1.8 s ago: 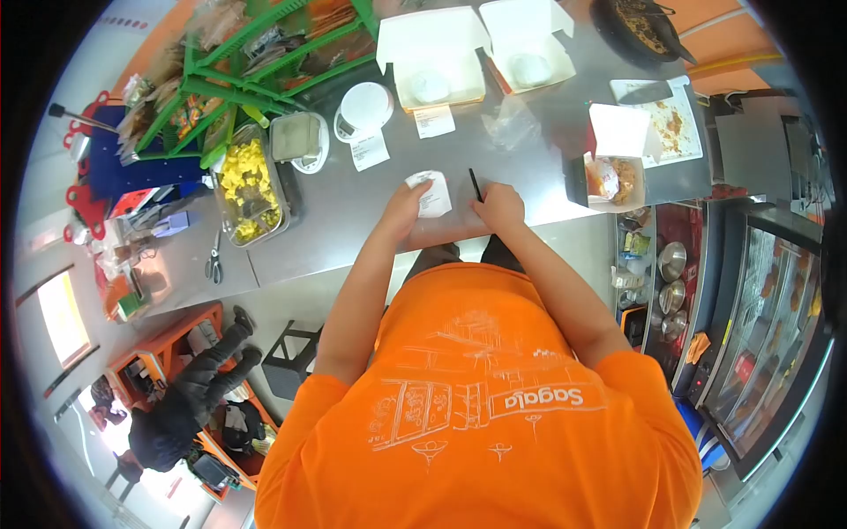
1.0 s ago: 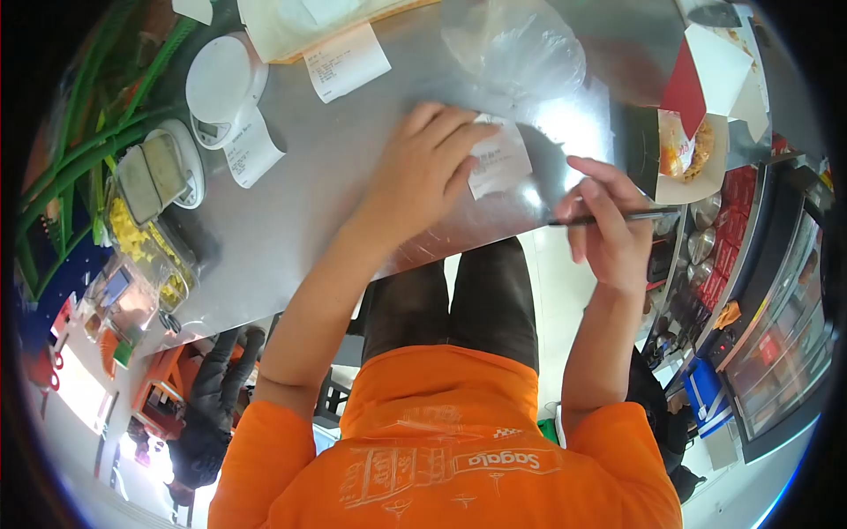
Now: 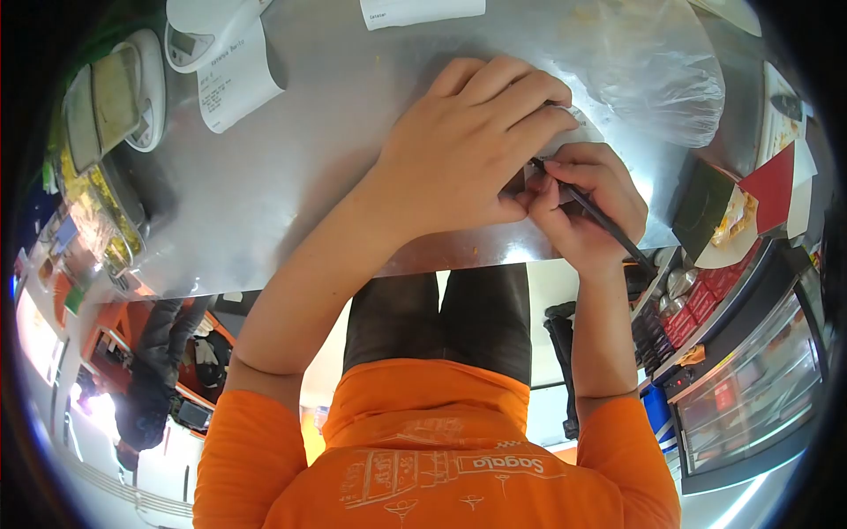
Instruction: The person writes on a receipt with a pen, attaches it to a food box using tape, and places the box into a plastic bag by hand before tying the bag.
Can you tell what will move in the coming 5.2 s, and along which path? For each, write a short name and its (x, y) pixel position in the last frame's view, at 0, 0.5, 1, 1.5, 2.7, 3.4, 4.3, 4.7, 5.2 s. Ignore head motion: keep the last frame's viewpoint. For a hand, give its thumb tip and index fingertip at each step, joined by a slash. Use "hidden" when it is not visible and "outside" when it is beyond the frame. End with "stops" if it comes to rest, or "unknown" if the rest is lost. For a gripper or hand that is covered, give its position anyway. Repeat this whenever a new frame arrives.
white paper receipt: (569, 143) (563, 159) (563, 151) (565, 158) (562, 154) (578, 170) (521, 127) stops
black pen: (594, 214) (620, 230) (613, 222) (641, 219) (615, 229) (659, 199) (624, 105) stops
red food box: (732, 214) (732, 214) (732, 214) (732, 214) (732, 214) (732, 214) (730, 202) (712, 201) (726, 208)
left hand: (536, 180)/(568, 129) (525, 189)/(572, 130) (522, 187)/(569, 129) (520, 184)/(568, 125) (517, 189)/(566, 126) (535, 205)/(585, 134) (785, 207)/(775, 177) (712, 261)/(719, 237) (732, 290)/(745, 255)
right hand: (540, 176)/(556, 173) (568, 188)/(585, 188) (566, 178)/(585, 176) (599, 178)/(612, 176) (569, 185)/(582, 184) (635, 201)/(637, 191) (800, 199)/(797, 186) (765, 258)/(771, 251) (768, 250)/(772, 233)

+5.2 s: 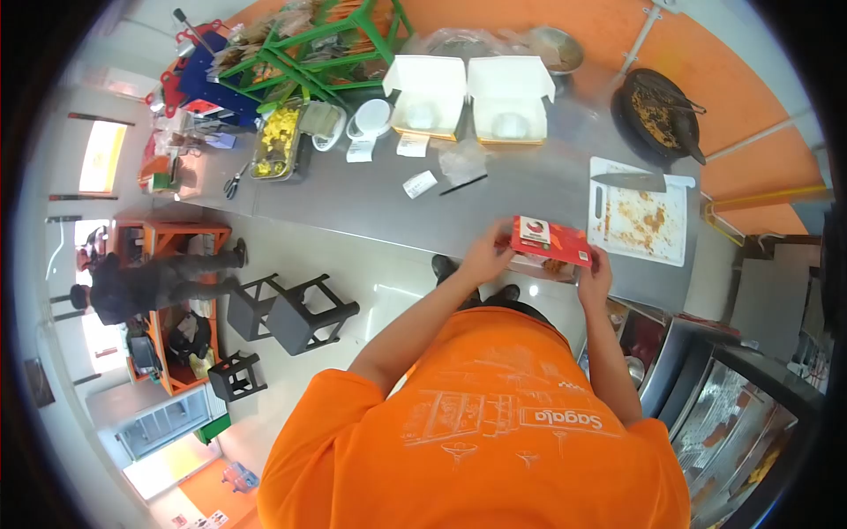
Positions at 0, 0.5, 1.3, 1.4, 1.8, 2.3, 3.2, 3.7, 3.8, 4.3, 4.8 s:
white paper receipt: (420, 184) (420, 184) (420, 184) (420, 184) (420, 184) (420, 184) (439, 183) (266, 210) (233, 210) (205, 186) (213, 169)
red food box: (551, 246) (547, 248) (545, 247) (546, 247) (545, 246) (557, 248) (318, 275) (242, 234) (231, 225) (206, 177) (197, 184)
left hand: (511, 247)/(512, 226) (515, 262)/(526, 225) (517, 267)/(519, 246) (516, 263)/(517, 250) (514, 262)/(513, 255) (528, 263)/(539, 240) (299, 305)/(293, 300) (229, 255)/(223, 257) (219, 245)/(213, 247) (197, 193)/(192, 179) (185, 196)/(184, 185)
right hand: (583, 256)/(586, 247) (578, 268)/(586, 244) (575, 278)/(577, 259) (575, 278)/(576, 260) (573, 281)/(576, 276) (565, 274)/(572, 263) (451, 180)/(452, 149) (281, 213)/(285, 205) (245, 212)/(247, 203) (211, 182)/(214, 178) (211, 141)/(214, 134)

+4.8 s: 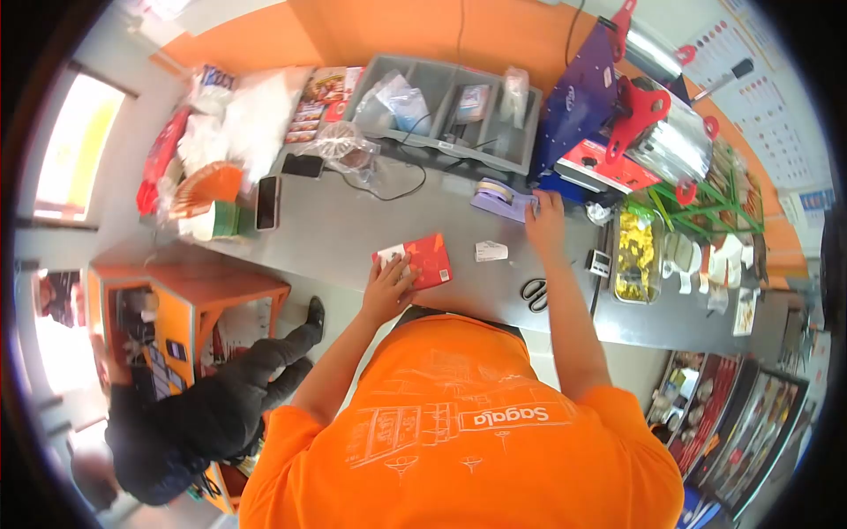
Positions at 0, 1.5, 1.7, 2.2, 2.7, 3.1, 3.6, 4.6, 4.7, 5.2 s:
red food box: (413, 263) (439, 267) (437, 265) (434, 263) (432, 262) (434, 261) (439, 258) (440, 257) (439, 256) (422, 260)
left hand: (411, 293)/(419, 271) (442, 295)/(438, 287) (440, 291)/(438, 283) (428, 292)/(428, 275) (424, 289)/(429, 276) (427, 288)/(430, 278) (437, 287)/(435, 277) (441, 283)/(438, 279) (439, 285)/(435, 277) (492, 251)/(476, 251)
right hand: (526, 206)/(533, 195) (543, 214)/(545, 212) (537, 239)/(537, 234) (449, 284)/(449, 283) (445, 284)/(445, 287) (445, 287)/(449, 288) (444, 288)/(447, 292) (537, 238)/(539, 237) (541, 214)/(542, 209) (526, 203)/(525, 200)

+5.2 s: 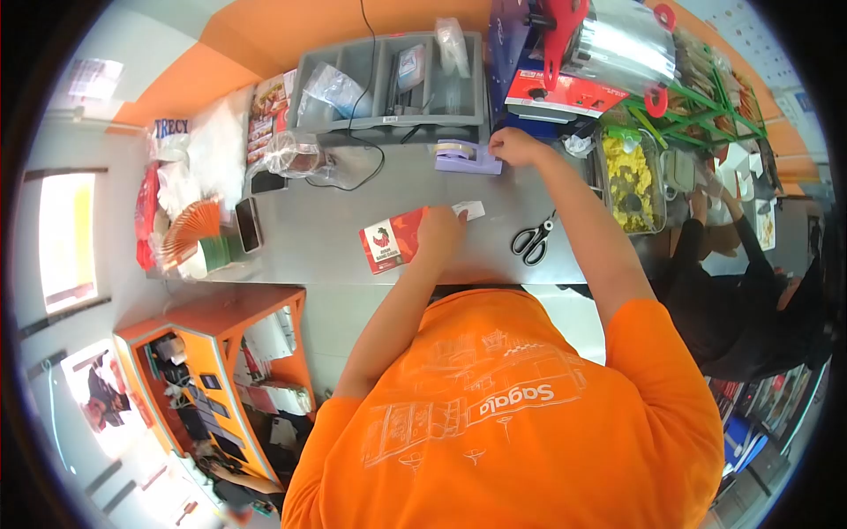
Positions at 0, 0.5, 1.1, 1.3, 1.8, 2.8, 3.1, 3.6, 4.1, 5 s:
white paper receipt: (470, 210) (476, 215) (491, 240) (489, 241) (482, 234) (452, 267) (402, 242) (401, 238) (383, 253) (284, 244)
red food box: (396, 241) (396, 241) (396, 241) (396, 241) (396, 241) (396, 241) (396, 241) (401, 239) (376, 245) (288, 245)
pack of plastic bags: (220, 159) (220, 159) (220, 159) (220, 159) (220, 159) (220, 159) (220, 159) (220, 159) (220, 159) (240, 149)
strip of clear tape: hidden hidden (512, 169) (524, 181) (504, 222) (446, 246) (388, 227) (391, 224) hidden hidden
left hand: (463, 214)/(448, 218) (469, 205)/(448, 208) (473, 219)/(457, 209) (495, 234)/(472, 223) (491, 245)/(481, 235) (448, 270)/(444, 261) (394, 247)/(384, 246) (390, 258)/(380, 254) (266, 231)/(264, 228) (228, 139)/(228, 137)
right hand: (490, 154)/(490, 151) (511, 159)/(512, 161) (516, 163)/(513, 160) (535, 184)/(527, 175) (500, 236)/(498, 195) (449, 247)/(446, 211) (391, 230)/(379, 195) (395, 228)/(390, 217) (372, 252)/(379, 231) (262, 248)/(266, 244)

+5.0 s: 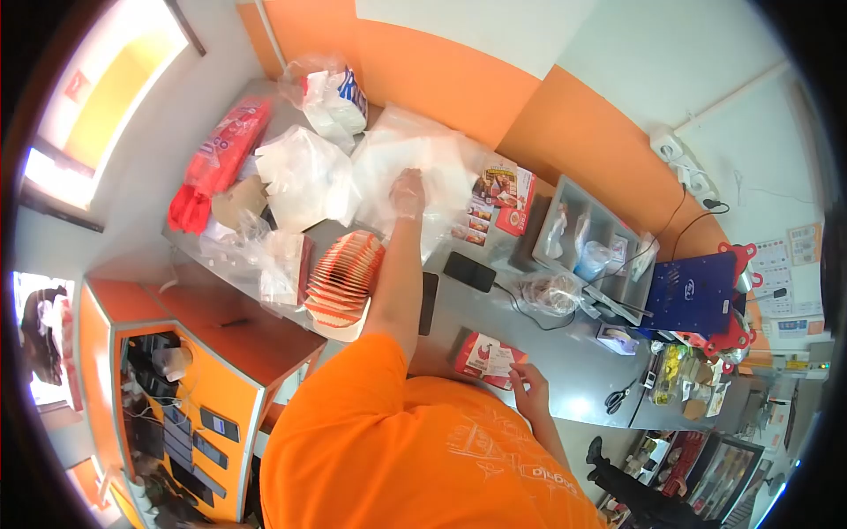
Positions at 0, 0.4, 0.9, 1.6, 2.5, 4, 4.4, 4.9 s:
clear plastic bag: hidden hidden hidden hidden hidden (435, 241) (518, 336) (577, 408)
pack of plastic bags: (413, 192) (411, 194) (403, 191) (407, 197) (421, 208) (412, 207) (426, 231) (434, 269)
left hand: (420, 176)/(418, 172) (424, 185)/(425, 185) (427, 180)/(423, 181) (440, 193)/(434, 184) (431, 187)/(427, 186) (433, 219)/(426, 201) (447, 235)/(423, 214) (410, 309)/(413, 303)
right hand: (513, 372)/(512, 367) (438, 258)/(434, 240) (440, 203)/(437, 181) (448, 188)/(448, 185) (426, 261)/(419, 247) (454, 241)/(453, 231) (568, 325)/(560, 321) (575, 404)/(586, 412)

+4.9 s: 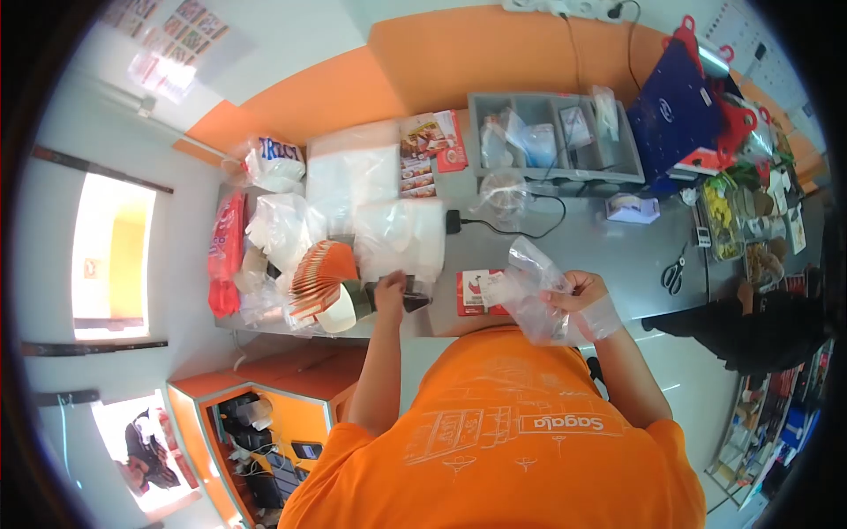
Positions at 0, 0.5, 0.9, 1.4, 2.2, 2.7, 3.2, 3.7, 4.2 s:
clear plastic bag: (549, 298) (624, 328) (659, 330) (635, 354) (665, 335) (688, 347) (707, 412) (639, 381) (542, 337)
left hand: (397, 281)/(400, 275) (615, 318)/(613, 316) (629, 330)/(626, 331) (617, 344)/(606, 335) (625, 316)/(618, 311) (668, 339)/(670, 329) (727, 366)/(729, 361) (626, 354)/(623, 347) (484, 424)/(492, 407)
right hand: (543, 293)/(564, 298) (628, 336)/(632, 344) (685, 350)/(685, 346) (651, 369)/(658, 371) (698, 347)/(696, 342) (703, 355)/(717, 344) (707, 429)/(710, 429) (661, 403)/(668, 392) (503, 133)/(507, 134)

